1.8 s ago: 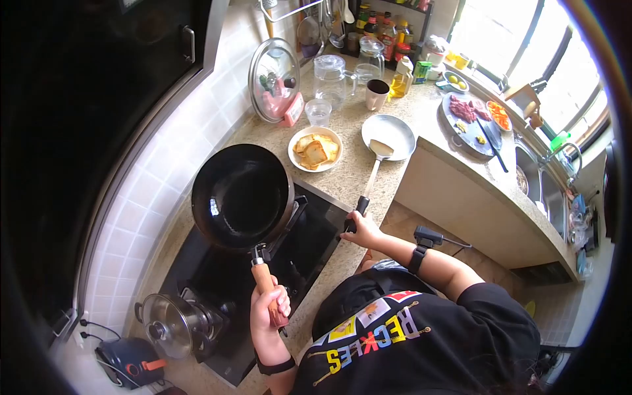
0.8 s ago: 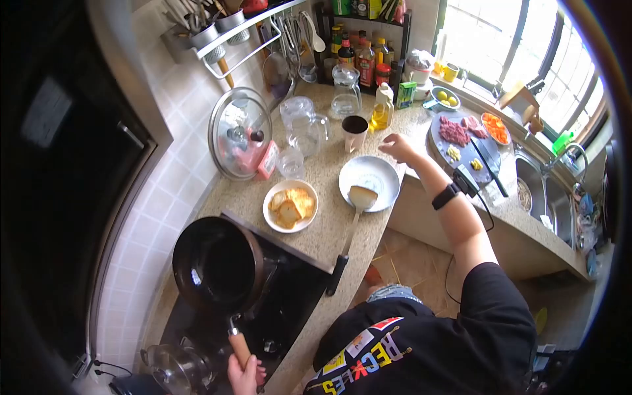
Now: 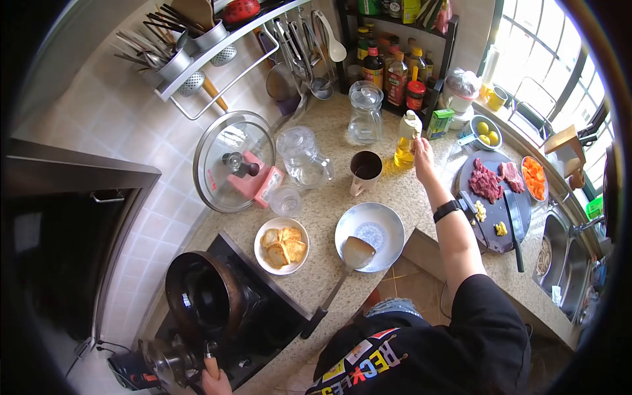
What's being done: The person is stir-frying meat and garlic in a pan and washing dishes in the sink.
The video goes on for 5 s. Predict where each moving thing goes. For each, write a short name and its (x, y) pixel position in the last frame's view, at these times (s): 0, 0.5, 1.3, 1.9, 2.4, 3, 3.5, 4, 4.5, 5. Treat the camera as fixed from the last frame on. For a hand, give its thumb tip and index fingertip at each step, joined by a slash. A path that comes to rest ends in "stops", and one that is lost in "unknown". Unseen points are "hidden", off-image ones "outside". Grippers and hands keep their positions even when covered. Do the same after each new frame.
glass oil dispenser with cream top: (407, 140) (371, 168) (210, 304) (196, 277) (213, 304) (194, 270) (196, 316) (198, 288) (180, 310) (197, 322)
left hand: (223, 370)/(214, 373) (219, 369)/(211, 370) (205, 368)/(196, 370) (205, 369)/(189, 364) (203, 367)/(190, 362) (202, 368)/(189, 362) (201, 368)/(188, 362) (204, 369)/(188, 362) (205, 369)/(188, 362) (205, 367)/(194, 362)
right hand: (415, 134)/(410, 139) (371, 159)/(373, 161) (183, 315)/(191, 300) (171, 290)/(173, 271) (188, 316)/(192, 298) (165, 279)/(170, 261) (173, 323)/(178, 305) (167, 294)/(176, 276) (157, 308)/(171, 309) (191, 327)/(196, 316)

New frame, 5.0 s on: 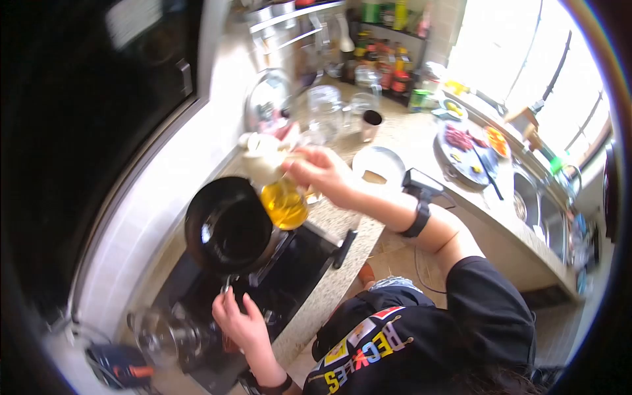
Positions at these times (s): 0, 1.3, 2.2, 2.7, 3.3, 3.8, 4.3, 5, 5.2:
glass oil dispenser with cream top: (275, 183) (394, 105) stops
clear plastic bag of peppercorns: (434, 72) (434, 72) (434, 72) (433, 70) (456, 94) (458, 173) (448, 164) (449, 152) (443, 155)
left hand: (244, 296)/(231, 287) (399, 181)/(396, 177) (420, 180)/(417, 173) (431, 161)/(427, 158) (431, 156)/(430, 149) (462, 169)/(460, 155) (446, 162)/(443, 160) (446, 156)/(446, 154) (444, 153)/(445, 152)
right hand: (286, 163)/(282, 166) (396, 102)/(394, 105) (440, 84)/(441, 81) (435, 63)/(434, 61) (457, 80)/(458, 77) (466, 160)/(469, 156) (455, 152)/(455, 156) (467, 137)/(469, 129) (447, 151)/(447, 146)

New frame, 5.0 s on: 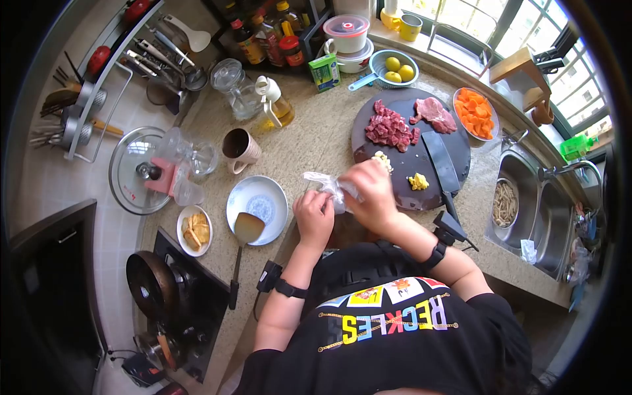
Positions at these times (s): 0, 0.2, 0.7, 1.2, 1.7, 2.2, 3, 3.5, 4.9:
clear plastic bag of peppercorns: (334, 192) (335, 185) (325, 176) (318, 170) (315, 171) (320, 168) (318, 171) (316, 164) (314, 170)
left hand: (330, 197)/(330, 193) (326, 193)/(328, 190) (311, 183)/(309, 184) (306, 180)/(305, 178) (311, 176)/(306, 167) (309, 170)/(306, 162) (307, 167)/(305, 163) (285, 160)/(284, 161) (300, 179)/(306, 176)
right hand: (355, 178)/(356, 166) (330, 190)/(333, 180) (343, 151)/(345, 146) (322, 181)/(326, 174) (328, 171)/(321, 154) (329, 167)/(331, 158) (326, 162)/(321, 154) (343, 147)/(349, 146) (332, 172)/(329, 163)

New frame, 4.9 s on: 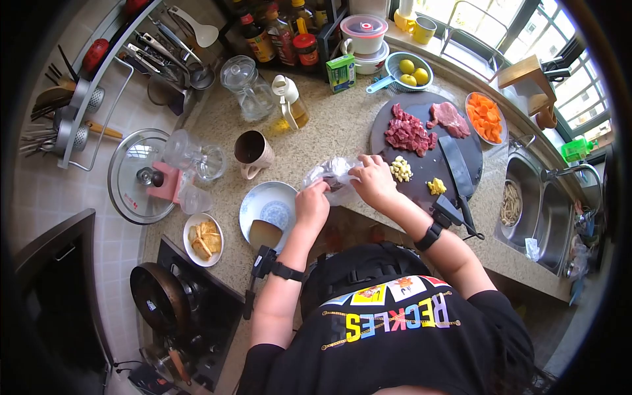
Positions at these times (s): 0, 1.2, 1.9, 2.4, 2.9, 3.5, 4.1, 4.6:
clear plastic bag of peppercorns: (336, 178) (337, 182) (343, 174) (341, 173) (343, 175) (341, 174) (344, 168) (340, 164)
left hand: (322, 188)/(327, 185) (329, 173)/(330, 167) (330, 177)/(330, 168) (332, 175)/(328, 170) (336, 177)/(331, 175) (315, 174)/(313, 179) (304, 173)/(305, 176) (326, 173)/(327, 165)
right hand: (355, 180)/(352, 171) (347, 200)/(343, 196) (366, 166)/(365, 158) (363, 165)/(364, 156) (360, 168)/(365, 161) (371, 169)/(375, 160) (353, 173)/(350, 149) (354, 165)/(346, 157)

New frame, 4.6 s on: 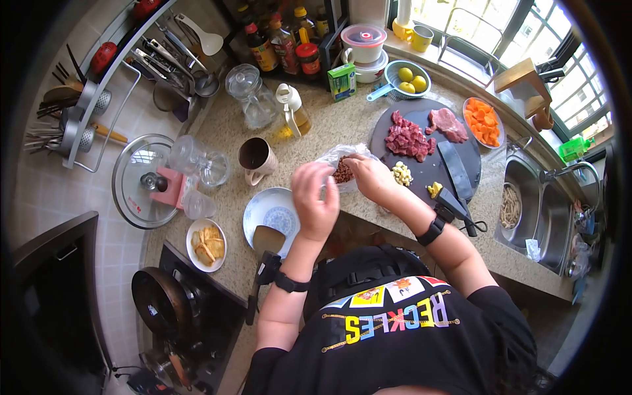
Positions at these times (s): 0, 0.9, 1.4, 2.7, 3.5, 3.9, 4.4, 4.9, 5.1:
handful of red-brown peppercorns: hidden hidden hidden (348, 164) (343, 172) (341, 175) stops
left hand: (330, 177)/(331, 168) (327, 189)/(327, 188) (326, 186)/(323, 185) (329, 173)/(330, 167) (330, 160)/(339, 153) (333, 161)/(342, 155) stops
right hand: (356, 170)/(348, 162) (339, 173)/(338, 166) (341, 163)/(344, 157) (344, 150)/(339, 151) (349, 150)/(337, 159) (354, 151)/(333, 152) (345, 164)/(334, 157) (367, 160)/(359, 153) (366, 160)/(360, 155)

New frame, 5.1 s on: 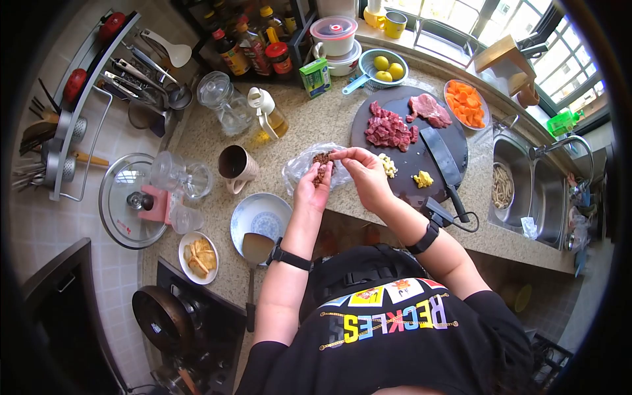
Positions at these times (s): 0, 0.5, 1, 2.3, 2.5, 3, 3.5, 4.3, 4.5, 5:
handful of red-brown peppercorns: (319, 177) (318, 178) (342, 188) (357, 196) (359, 197) (373, 184) (378, 188) (388, 195) (387, 198) (393, 198)
handful of chopped garlic: (388, 166) (388, 166) (388, 166) (404, 165) (408, 164) (412, 168) (398, 186) (390, 191) (389, 195) (397, 195)
handful of chopped yellow ginger: (423, 179) (423, 179) (423, 179) (423, 179) (423, 179) (423, 179) (423, 179) (421, 179) (427, 176) (442, 167)
left hand: (315, 161)/(320, 158) (313, 163)/(317, 156) (332, 174)/(344, 165) unknown
right hand: (344, 158)/(336, 153) (383, 142)/(376, 136) (376, 177)/(401, 153) (400, 159)/(401, 155) (406, 154)/(406, 153) (417, 160)/(411, 154) (404, 178)/(395, 180) (414, 182)/(426, 164) (421, 178)/(423, 171) (446, 161)/(441, 154)

